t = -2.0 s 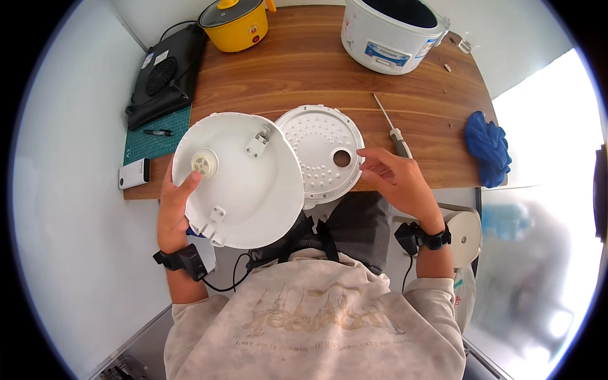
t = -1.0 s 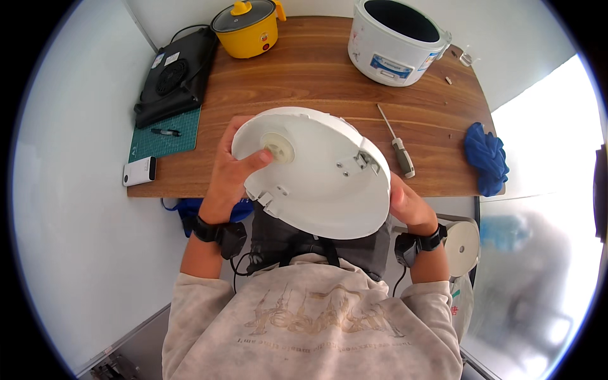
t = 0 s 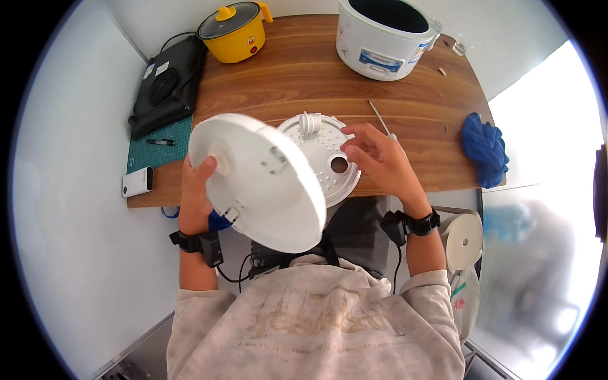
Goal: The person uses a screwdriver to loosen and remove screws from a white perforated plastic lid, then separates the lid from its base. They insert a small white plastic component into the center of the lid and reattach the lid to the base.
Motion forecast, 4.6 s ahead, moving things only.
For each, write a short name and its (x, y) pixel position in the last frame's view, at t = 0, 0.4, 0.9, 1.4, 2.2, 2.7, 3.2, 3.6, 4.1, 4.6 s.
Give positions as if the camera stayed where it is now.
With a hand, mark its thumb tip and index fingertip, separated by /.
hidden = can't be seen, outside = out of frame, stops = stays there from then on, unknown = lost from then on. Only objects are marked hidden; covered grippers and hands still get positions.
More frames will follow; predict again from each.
white outer cooker lid with handle: (257, 182) (242, 203) (226, 239) (217, 263) (222, 267) (231, 265) (241, 259) (243, 264) (255, 250) (291, 234)
small white plastic steam valve: (310, 124) (306, 124) (278, 166) (254, 198) (248, 207) (253, 207) (259, 201) (259, 207) (261, 193) (252, 195)
left hand: (213, 156)/(215, 139) (197, 178)/(207, 157) (190, 184)/(214, 161) (212, 209)/(218, 181) (215, 212)/(222, 183) (214, 207)/(224, 179) (222, 209)/(233, 182) (222, 202)/(235, 175) (231, 195)/(245, 171) (255, 173)/(259, 162)
right hand: (349, 147)/(341, 132) (309, 130)/(304, 111) (283, 183)/(275, 148) (268, 224)/(244, 176) (274, 223)/(249, 191) (274, 223)/(261, 213) (274, 222)/(266, 197) (276, 228)/(267, 209) (279, 211)/(275, 192) (319, 182)/(286, 186)

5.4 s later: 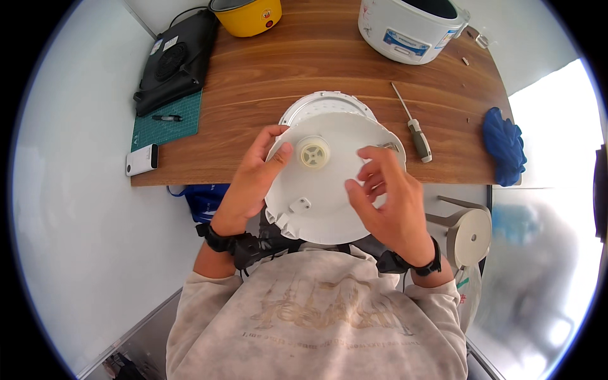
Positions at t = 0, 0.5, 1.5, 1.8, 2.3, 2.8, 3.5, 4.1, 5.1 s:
white outer cooker lid with handle: (333, 179) (338, 181) (336, 184) (335, 185) (333, 183) (332, 177) (324, 164) (272, 166) (216, 139)
small white plastic steam valve: (313, 155) (328, 159) (328, 165) (327, 165) (323, 160) (319, 148) (295, 137) (229, 152) (197, 158)
left hand: (292, 144)/(293, 131) (318, 166)/(307, 134) (314, 161)/(308, 141) (315, 161)/(309, 142) (310, 161)/(301, 134) (309, 153)/(299, 128) (283, 143)/(276, 119) (165, 184)/(204, 145) (210, 185)/(203, 163)
right hand: (350, 181)/(363, 154) (340, 164)/(345, 152) (337, 156)/(344, 155) (335, 154)/(347, 156) (337, 161)/(344, 158) (332, 161)/(338, 146) (388, 164)/(399, 136) (337, 174)/(339, 153) (369, 153)/(377, 130)

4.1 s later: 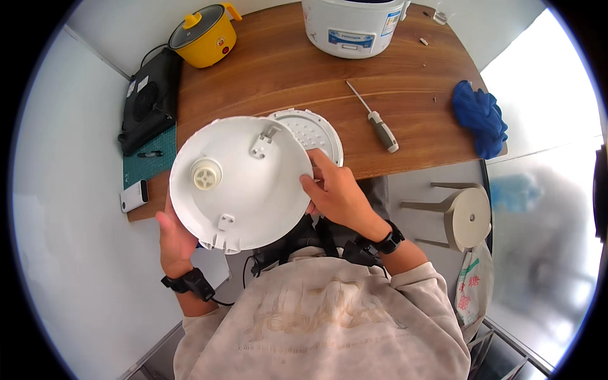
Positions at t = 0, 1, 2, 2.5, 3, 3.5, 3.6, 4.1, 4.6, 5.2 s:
white outer cooker lid with handle: (241, 183) (193, 166) (292, 156) (295, 158) (294, 155) (275, 147) (275, 145) (286, 133) (286, 137) (316, 128)
perforated round inner lid: (312, 136) (312, 136) (312, 136) (312, 136) (304, 204) (268, 160) (235, 162) (263, 138) (265, 144) (246, 150)
small white plastic steam valve: (204, 177) (179, 187) (315, 154) (320, 152) (321, 149) (317, 146) (318, 147) hidden hidden hidden
left hand: (151, 213)/(183, 174) (194, 209)/(185, 191) (281, 173)/(266, 163) (271, 166)/(264, 164) (253, 190)/(270, 198) (239, 164)/(261, 155) (244, 160)/(264, 153) (250, 157)/(268, 132) (276, 185)/(265, 150) (275, 187)/(264, 149)
right hand: (303, 180)/(302, 160) (331, 154)/(335, 131) (351, 165)/(354, 145) (347, 170)/(350, 149) (339, 182)/(350, 162) (340, 161)/(339, 138) (333, 146)/(322, 113) (322, 131)/(308, 111) (309, 142)/(300, 121) (307, 149)/(310, 120)

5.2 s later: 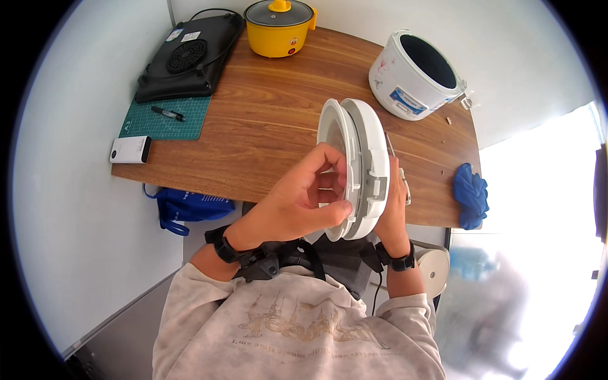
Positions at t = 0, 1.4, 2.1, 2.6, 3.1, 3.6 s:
white outer cooker lid with handle: (369, 168) (335, 201) (338, 181) (333, 183) (337, 186) (337, 188)
perforated round inner lid: (338, 169) (338, 204) (345, 184) (342, 185) stops
small white plastic steam valve: hidden (350, 232) (366, 194) (363, 196) (367, 197) (366, 200)
left hand: (348, 210)/(346, 174) (320, 156)/(316, 141) (299, 150)/(296, 135) (302, 153)/(295, 141) (305, 155)/(301, 140) (307, 168)/(306, 141)
right hand: (352, 182)/(367, 160) (361, 178)/(348, 169) (387, 187)/(391, 178) (390, 180)/(391, 182) (397, 179)/(395, 185) (395, 180)/(393, 187)

